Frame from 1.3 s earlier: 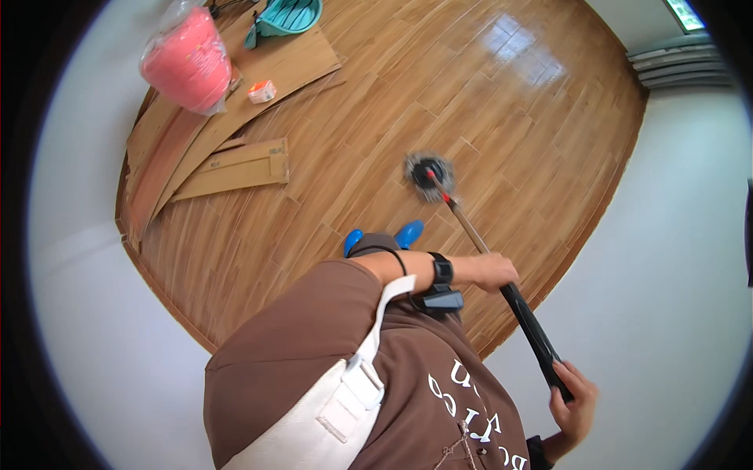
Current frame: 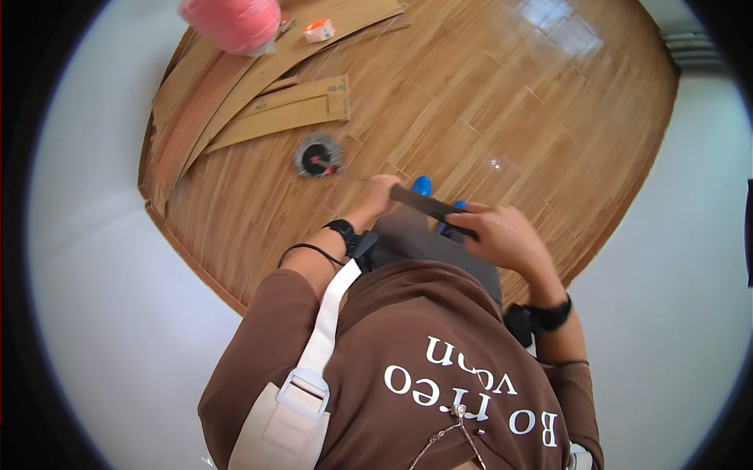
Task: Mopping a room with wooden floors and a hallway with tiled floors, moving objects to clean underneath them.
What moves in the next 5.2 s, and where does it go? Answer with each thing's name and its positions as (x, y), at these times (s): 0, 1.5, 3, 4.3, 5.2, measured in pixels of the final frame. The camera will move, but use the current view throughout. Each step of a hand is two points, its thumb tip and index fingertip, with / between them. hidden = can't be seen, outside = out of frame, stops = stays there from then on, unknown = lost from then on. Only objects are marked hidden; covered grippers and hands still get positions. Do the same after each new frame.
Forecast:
spin mop with black grip: (365, 180) (271, 228) (236, 308) (215, 326) (341, 345)
left hand: (398, 196)/(399, 190) (314, 227)/(314, 223) (277, 318)/(274, 315) (253, 327)/(250, 327) (343, 350)/(348, 353)
right hand: (473, 240)/(458, 222) (333, 302)/(333, 293) (260, 392)/(255, 381) (227, 394)/(226, 390) (314, 405)/(318, 404)

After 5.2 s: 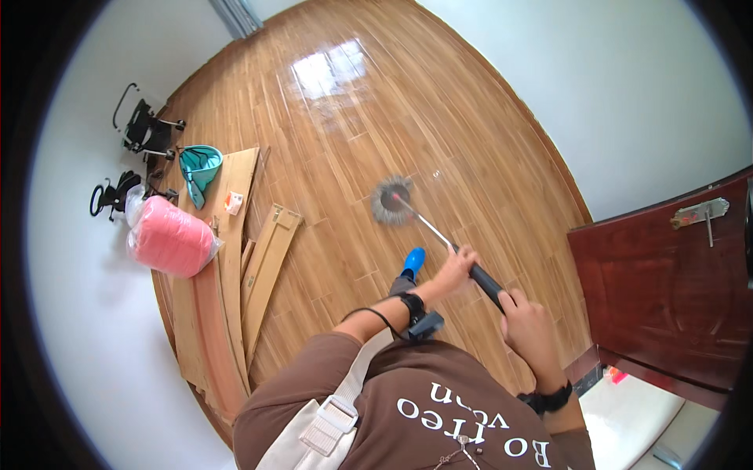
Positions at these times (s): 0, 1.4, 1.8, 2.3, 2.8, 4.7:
spin mop with black grip: (440, 235) (473, 99) (532, 104) (490, 55) (561, 113) (591, 221)
left hand: (474, 274)/(477, 264) (482, 144)/(489, 139) (552, 153)/(559, 148) (488, 95)/(494, 91) (557, 163)/(561, 158) (551, 247)/(558, 247)
right hand: (507, 312)/(507, 300) (521, 152)/(522, 140) (606, 128)/(603, 120) (525, 82)/(526, 78) (597, 114)/(600, 113) (588, 268)/(594, 265)

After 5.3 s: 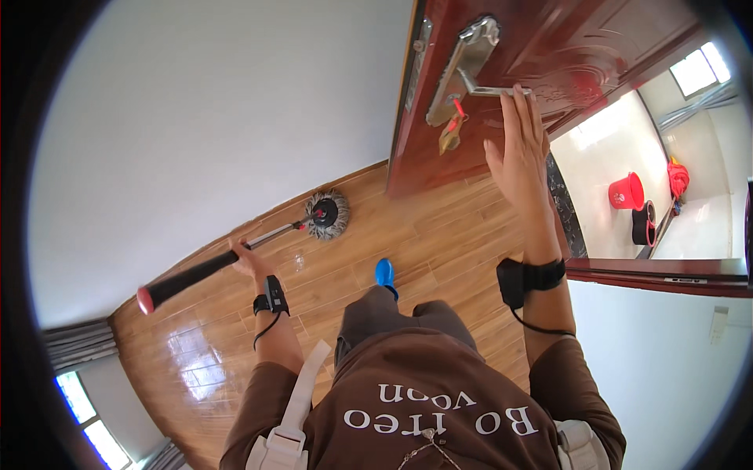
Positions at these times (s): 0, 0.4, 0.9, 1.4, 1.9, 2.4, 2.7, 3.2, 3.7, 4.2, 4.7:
spin mop with black grip: (265, 239) (259, 257) (271, 252) (369, 194) (258, 222) (182, 278) (241, 293) (386, 307) (459, 298) (304, 344) (436, 281)
dark red wooden door: (535, 76) (539, 79) hidden hidden hidden (512, 154) (471, 89) (422, 113) stops
left hand: (235, 236)/(244, 239) (218, 269)/(226, 266) (235, 258)/(242, 257) (354, 208)/(356, 204) (250, 222)/(253, 216) (186, 267)/(189, 271) (249, 296)/(246, 292) (445, 293)/(437, 285) (512, 287)/(508, 285) (350, 316)/(343, 309) (492, 239)/(486, 235)
right hand: (493, 142)/(509, 99) (484, 108)/(487, 87) unknown

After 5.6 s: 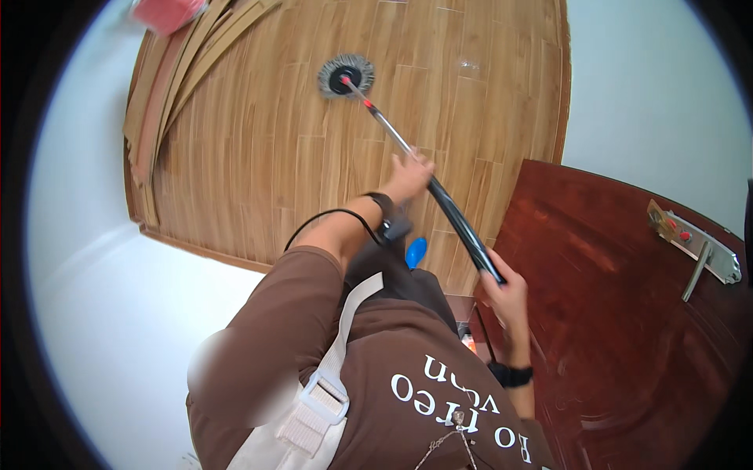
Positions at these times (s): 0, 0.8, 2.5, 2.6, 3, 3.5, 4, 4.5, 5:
spin mop with black grip: (400, 141) (375, 190) (340, 322) (379, 332) (407, 345) (333, 345) (451, 378) (447, 401) (403, 394)
left hand: (426, 178)/(428, 171) (416, 220)/(416, 221) (384, 308)/(385, 307) (431, 324)/(429, 323) (450, 355)/(453, 350) (362, 328)/(362, 326) (467, 361)/(470, 361) (456, 394)/(460, 393) (414, 380)/(415, 380)
right hand: (487, 275)/(489, 253) (470, 325)/(471, 303) (436, 386)/(430, 371) (477, 419)/(473, 403) (490, 453)/(489, 439) (407, 404)/(405, 391) (469, 452)/(476, 447) outside/(467, 468) (434, 455)/(438, 451)

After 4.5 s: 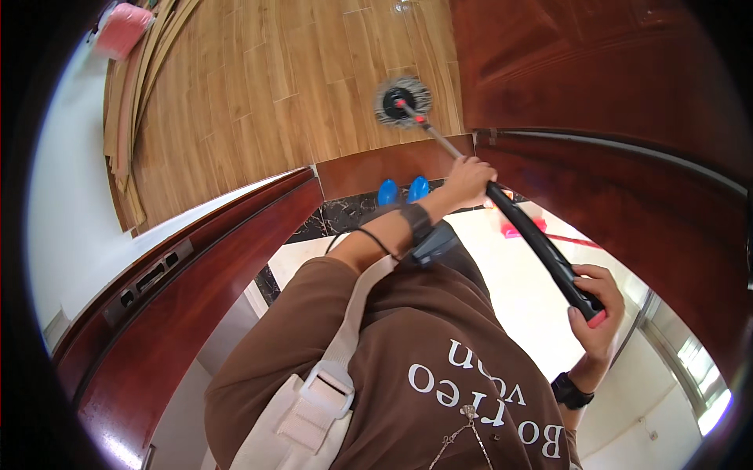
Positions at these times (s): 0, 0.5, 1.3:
spin mop with black grip: (452, 149) (378, 175) (390, 202)
left hand: (483, 190)/(487, 183) (411, 201)/(412, 196) (418, 212)/(418, 203)
right hand: (574, 310)/(576, 281) (490, 302)/(491, 281) (505, 295)/(505, 279)

